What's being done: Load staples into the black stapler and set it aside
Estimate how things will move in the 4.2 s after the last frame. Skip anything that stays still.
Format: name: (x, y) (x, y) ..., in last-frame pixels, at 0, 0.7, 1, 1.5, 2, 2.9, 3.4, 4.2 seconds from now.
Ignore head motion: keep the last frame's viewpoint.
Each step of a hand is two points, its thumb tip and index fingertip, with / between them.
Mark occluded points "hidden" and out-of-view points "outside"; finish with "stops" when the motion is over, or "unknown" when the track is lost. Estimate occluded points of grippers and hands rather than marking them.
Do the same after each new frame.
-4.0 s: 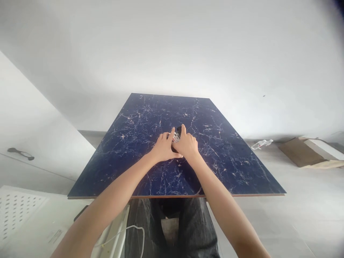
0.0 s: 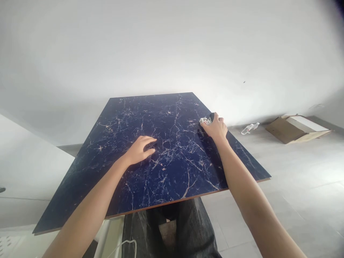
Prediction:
left hand: (155, 149)/(157, 140) (155, 145)/(157, 141) (156, 146)/(162, 140) (155, 148)/(162, 145) (157, 149)/(161, 149) (160, 150)/(158, 151) (159, 147)/(157, 150) (148, 136)/(151, 139)
right hand: (204, 122)/(215, 113) (209, 116)/(208, 112) (155, 147)/(149, 138) (156, 147)/(151, 138) (157, 148)/(152, 142) (160, 147)/(155, 141) (159, 146)/(156, 137) (210, 123)/(214, 122)

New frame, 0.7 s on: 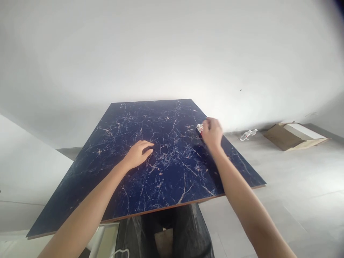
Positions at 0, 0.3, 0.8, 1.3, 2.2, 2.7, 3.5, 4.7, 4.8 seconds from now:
left hand: (153, 149)/(155, 145) (153, 151)/(160, 145) (153, 152)/(159, 150) (155, 154)/(158, 153) (157, 155)/(156, 156) (157, 151)/(155, 154) (146, 141)/(149, 143) (142, 138)/(141, 145) (144, 139)/(143, 145)
right hand: (205, 123)/(204, 118) (153, 152)/(147, 142) (154, 152)/(150, 143) (155, 153)/(150, 147) (157, 152)/(153, 145) (157, 150)/(154, 141) (207, 129)/(211, 128) stops

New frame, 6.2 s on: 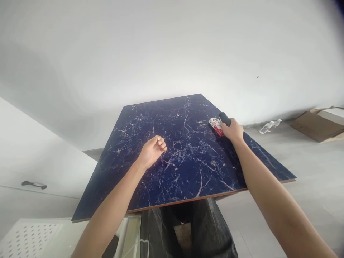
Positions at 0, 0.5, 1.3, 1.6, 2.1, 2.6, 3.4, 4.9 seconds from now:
black stapler with orange button: (225, 120) (222, 120) (150, 133) (130, 141) stops
red and white staple box: (219, 129) (216, 130) (147, 146) (120, 152) stops
small white box with picture: (214, 123) (211, 123) hidden hidden (121, 140) stops
left hand: (159, 136)/(158, 141) (148, 132)/(149, 135) (127, 130)/(133, 127) (120, 132)/(118, 129) (153, 136)/(152, 134) (161, 144)/(158, 138) (169, 147)/(163, 147) (143, 134)/(144, 129)
right hand: (222, 124)/(226, 122) (219, 124)/(223, 123) (147, 138)/(152, 135) (137, 136)/(137, 139) (190, 118)/(177, 120) (190, 118)/(176, 121) (181, 122)/(167, 128) (162, 134)/(162, 136)

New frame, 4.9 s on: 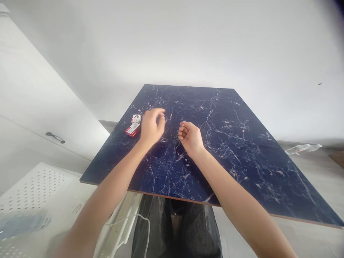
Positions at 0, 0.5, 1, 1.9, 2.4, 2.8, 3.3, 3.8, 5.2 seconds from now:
black stapler with orange button: (147, 121) (147, 121) (143, 121) (145, 118) (151, 117) (149, 118) (140, 117) (144, 117) (150, 116)
red and white staple box: (133, 129) hidden hidden (124, 121) (120, 122) stops
left hand: (161, 118)/(164, 112) (141, 118)/(141, 118) (137, 130)/(137, 124) (143, 127)/(146, 127) (149, 126)/(152, 123) (147, 126)/(150, 119) (131, 108)/(128, 106) (134, 110)/(134, 108) (144, 123)/(147, 115)
right hand: (183, 123)/(182, 125) (159, 135)/(159, 129) (145, 133)/(146, 129) (153, 126)/(147, 124) (159, 122)/(155, 108) (161, 119)/(156, 114) (153, 128)/(150, 124) (156, 126)/(155, 123) (162, 118)/(157, 115)

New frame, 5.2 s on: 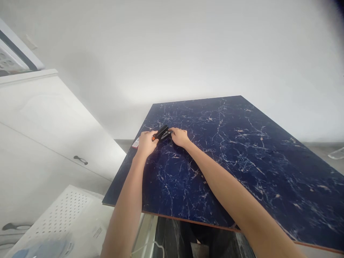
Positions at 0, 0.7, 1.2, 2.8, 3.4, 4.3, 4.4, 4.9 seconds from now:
black stapler with orange button: (161, 133) (159, 133) (159, 133) (159, 133) (208, 145) (202, 149) stops
red and white staple box: (136, 143) (139, 136) (142, 130) hidden (191, 163) stops
red and white staple box: (146, 147) (146, 147) (146, 147) (162, 143) (197, 163) stops
left hand: (157, 140)/(158, 132) (146, 140)/(143, 137) (142, 131)/(141, 129) (160, 138)/(157, 130) (205, 148)/(206, 143) (201, 154)/(200, 145) (200, 153)/(201, 144) (193, 148)/(188, 139)
right hand: (173, 133)/(168, 131) (167, 140)/(166, 127) (173, 126)/(173, 124) (176, 129)/(172, 129) (223, 147)/(216, 140) (213, 154)/(210, 146) stops

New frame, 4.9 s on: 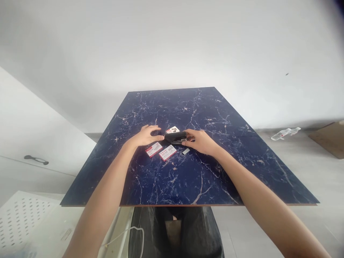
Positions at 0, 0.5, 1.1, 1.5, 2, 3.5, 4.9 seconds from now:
silver strip of staples: (186, 151) (186, 151) (190, 143) (193, 139) (196, 133) (191, 139) hidden
left hand: (165, 137)/(162, 130) (163, 138)/(161, 135) (163, 138)/(161, 136) (166, 141)/(165, 132) (164, 143)/(164, 138) (169, 145)/(169, 140) (169, 145)/(169, 141)
right hand: (184, 143)/(180, 136) (201, 140)/(203, 141) (196, 146)/(194, 145) (203, 139)/(197, 131) (200, 135)/(203, 132) (196, 141)/(191, 138) (193, 143)/(190, 143)

